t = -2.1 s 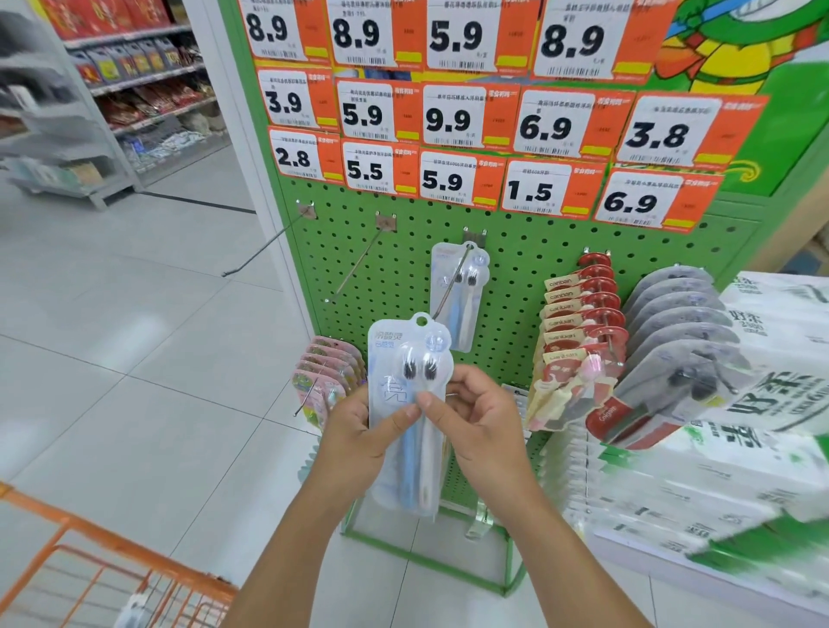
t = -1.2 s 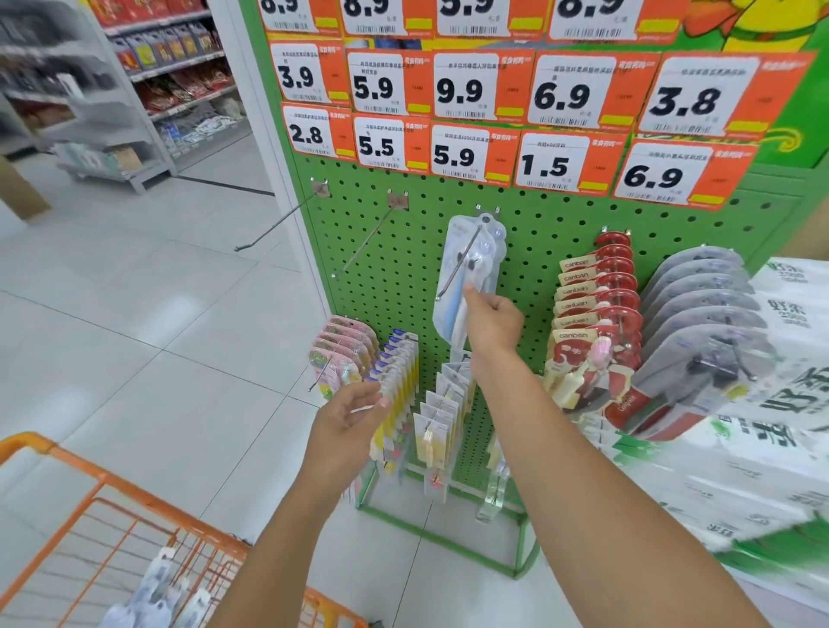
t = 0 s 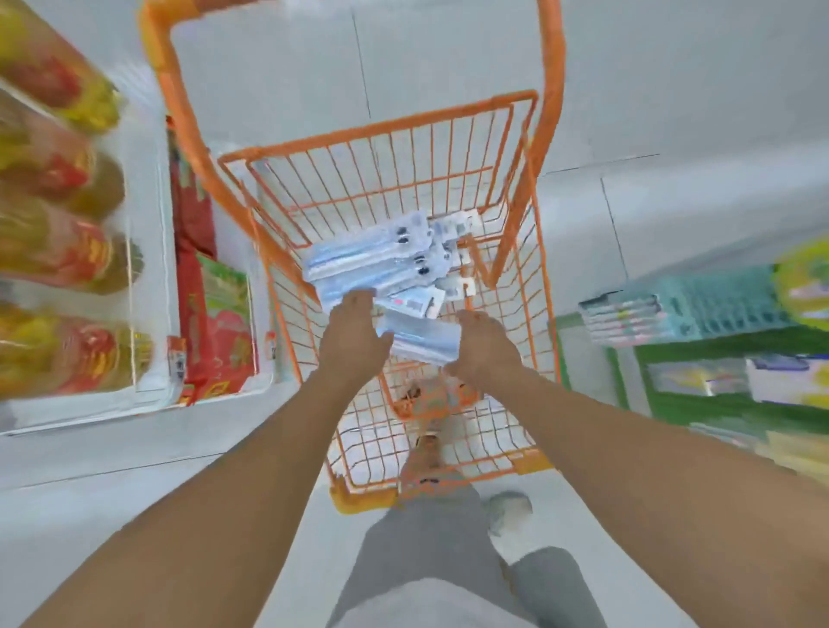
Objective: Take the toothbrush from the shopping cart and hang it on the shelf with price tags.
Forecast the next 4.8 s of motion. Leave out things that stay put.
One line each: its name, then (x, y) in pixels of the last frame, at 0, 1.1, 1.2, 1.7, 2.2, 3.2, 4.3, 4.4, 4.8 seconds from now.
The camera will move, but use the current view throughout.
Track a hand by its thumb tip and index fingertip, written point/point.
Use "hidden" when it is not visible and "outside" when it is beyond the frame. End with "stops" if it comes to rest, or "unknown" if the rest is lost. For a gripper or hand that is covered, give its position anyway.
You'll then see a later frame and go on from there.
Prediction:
rounded blue-and-white twin toothbrush pack: (425, 339) (435, 335) (442, 329) (742, 467) outside hidden hidden hidden hidden
rounded blue-and-white twin toothbrush pack: (382, 278) (362, 270) (368, 270) (598, 316) outside outside hidden hidden hidden
left hand: (390, 327)/(369, 289) (365, 267)/(356, 284) (372, 276)/(373, 274) (604, 386)/(558, 338) outside outside unknown
right hand: (448, 364)/(459, 320) (468, 332)/(457, 324) (481, 331)/(462, 317) (803, 389)/(828, 359) outside unknown

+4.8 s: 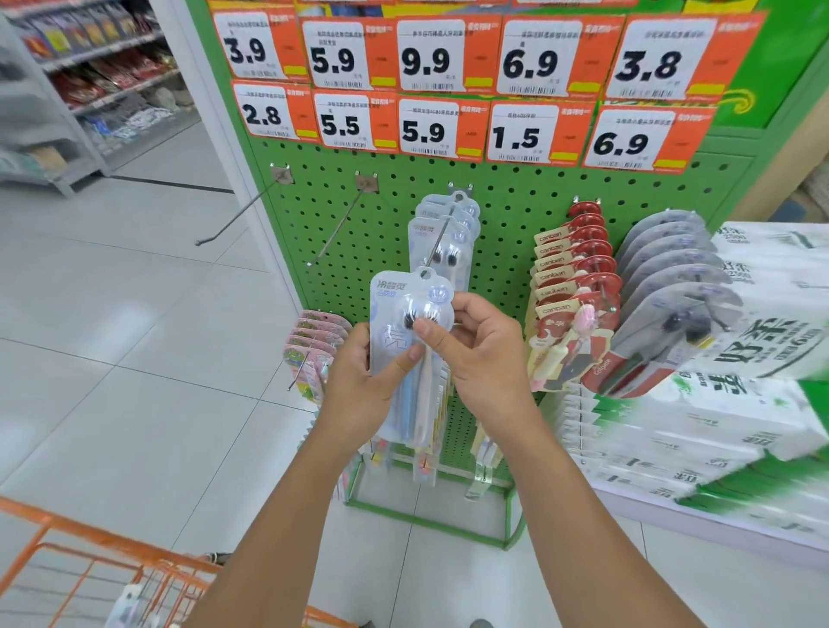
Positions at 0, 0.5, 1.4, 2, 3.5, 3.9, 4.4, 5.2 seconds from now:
rounded blue-and-white twin toothbrush pack: (409, 359) (437, 302) hidden hidden (438, 278) stops
rounded blue-and-white twin toothbrush pack: outside outside outside outside (173, 519) (324, 450) (365, 403) (405, 359)
rectangular twin toothbrush pack: hidden hidden hidden outside (243, 517) (314, 526) (332, 432) (332, 395)
left hand: (421, 343)/(406, 326) (398, 340)/(379, 321) outside outside (197, 504)/(201, 488) (342, 453)/(334, 446) (339, 388)/(361, 370) (307, 342)/(333, 337)
right hand: (417, 320)/(425, 306) (430, 280)/(447, 285) outside outside (239, 434)/(243, 441) (303, 415)/(330, 400) (362, 378)/(375, 356) (405, 334)/(411, 317)

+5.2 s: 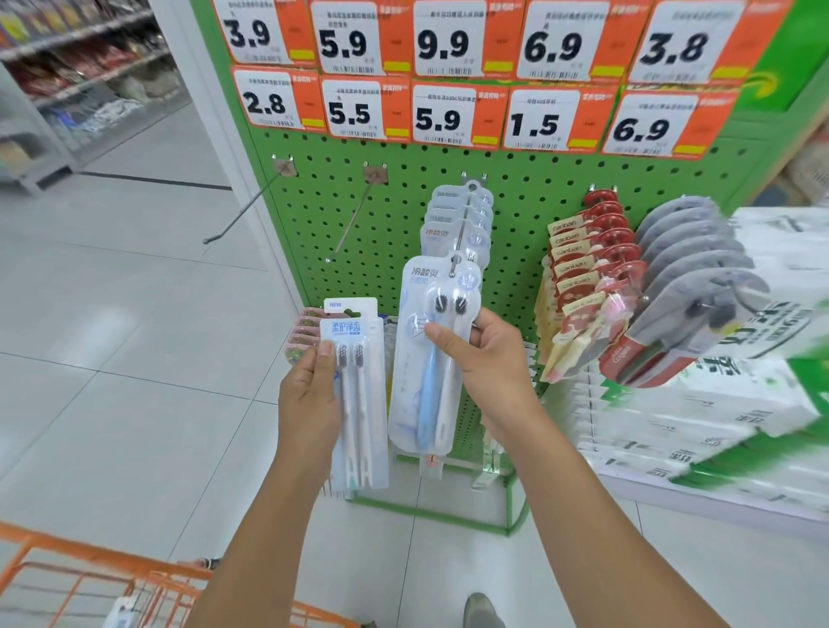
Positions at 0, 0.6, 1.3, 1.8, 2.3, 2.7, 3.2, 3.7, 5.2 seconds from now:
rounded blue-and-white twin toothbrush pack: (433, 356) (450, 297) stops
rectangular twin toothbrush pack: (354, 395) (356, 396) (353, 377) (341, 348) (344, 334) (357, 271) (381, 229) hidden hidden
left hand: (326, 341)/(352, 335) (325, 342)/(352, 340) (320, 326)/(349, 330) (301, 293)/(330, 301) (309, 284)/(336, 298) (316, 254)/(327, 260) (289, 312)/(301, 318) (229, 614)/(235, 617) outside
right hand: (427, 330)/(432, 312) (439, 296)/(461, 310) (385, 341)/(391, 329) (340, 315)/(341, 307) (362, 300)/(352, 306) (367, 275)/(364, 291) (383, 233)/(387, 263) (278, 555)/(280, 562) outside

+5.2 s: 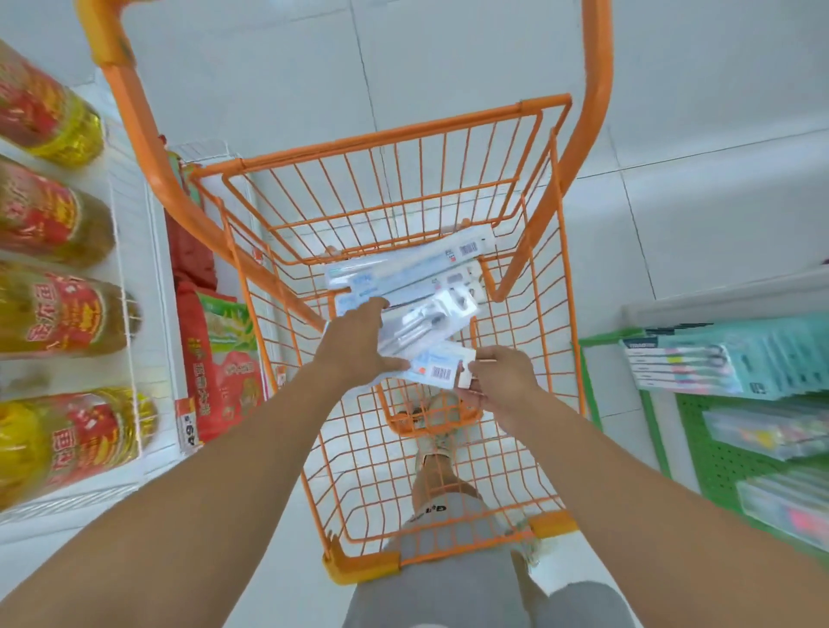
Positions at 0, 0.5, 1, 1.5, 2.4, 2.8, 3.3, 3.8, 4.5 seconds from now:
rectangular twin toothbrush pack: (427, 366) (476, 392) outside hidden hidden hidden hidden hidden hidden
rectangular twin toothbrush pack: (421, 324) (402, 363) outside outside hidden hidden hidden hidden hidden
left hand: (414, 366)/(387, 308) (430, 369)/(414, 365) outside outside unknown
right hand: (474, 372)/(466, 363) (543, 373)/(524, 375) outside unknown

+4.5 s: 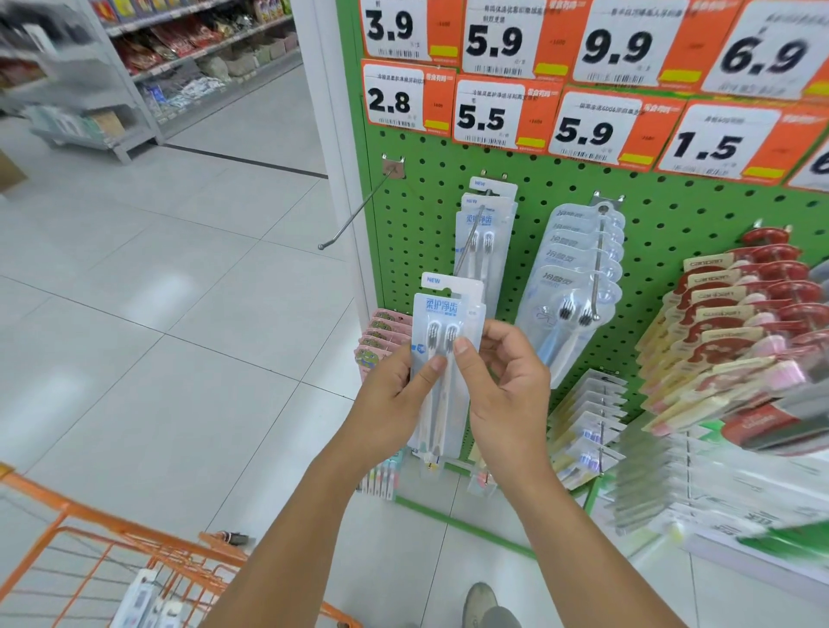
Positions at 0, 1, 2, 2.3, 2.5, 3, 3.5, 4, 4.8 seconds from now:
rectangular twin toothbrush pack: (443, 366) (456, 278) hidden hidden hidden hidden hidden hidden (473, 267)
narrow single toothbrush pack: outside outside outside outside outside outside outside (150, 625) (411, 466)
narrow single toothbrush pack: outside outside outside outside outside outside outside (143, 586) (366, 355)
narrow single toothbrush pack: hidden hidden outside outside outside outside outside (127, 605) (127, 605)
left hand: (441, 350)/(445, 374) (433, 301)/(416, 297) outside outside outside outside outside outside (396, 438)/(393, 416)
right hand: (460, 339)/(462, 325) (464, 271)/(465, 287) outside outside outside outside outside (168, 596)/(158, 594) (400, 426)/(407, 404)

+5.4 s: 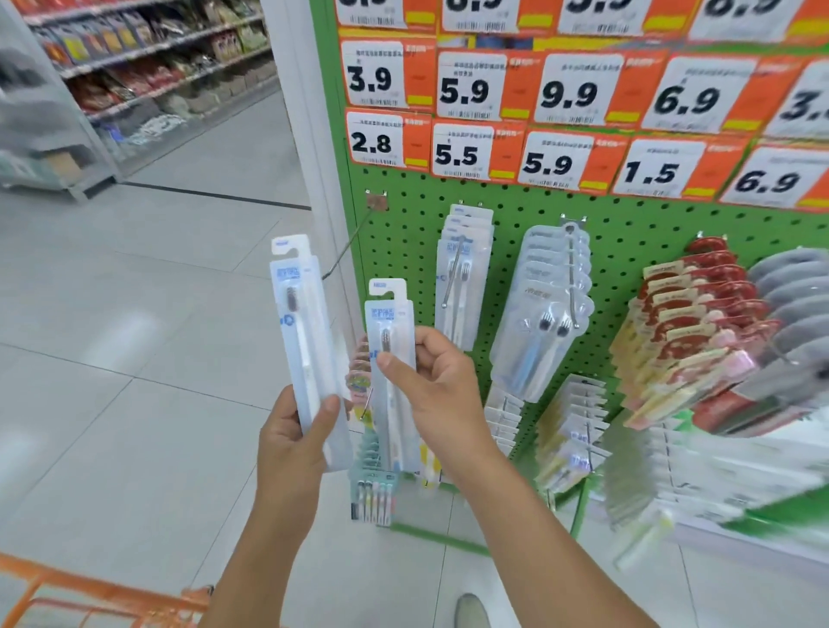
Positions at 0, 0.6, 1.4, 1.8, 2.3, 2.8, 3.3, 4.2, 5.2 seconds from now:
narrow single toothbrush pack: (392, 378) (330, 346) (361, 259) (372, 252) (357, 239) (357, 239) hidden hidden hidden
narrow single toothbrush pack: (308, 352) (257, 351) (296, 356) (312, 361) (330, 354) (344, 301) (371, 262) hidden hidden
left hand: (334, 396)/(338, 390) (285, 396)/(286, 381) (303, 403)/(314, 379) (313, 411)/(326, 392) (329, 404)/(334, 397) (313, 392)/(302, 366) (302, 419)/(301, 402) outside outside
right hand: (381, 356)/(383, 341) (329, 317)/(334, 307) (362, 246)/(371, 283) (379, 276)/(372, 292) (335, 328)/(328, 326) (355, 277)/(352, 295) (379, 254)/(377, 277) outside outside

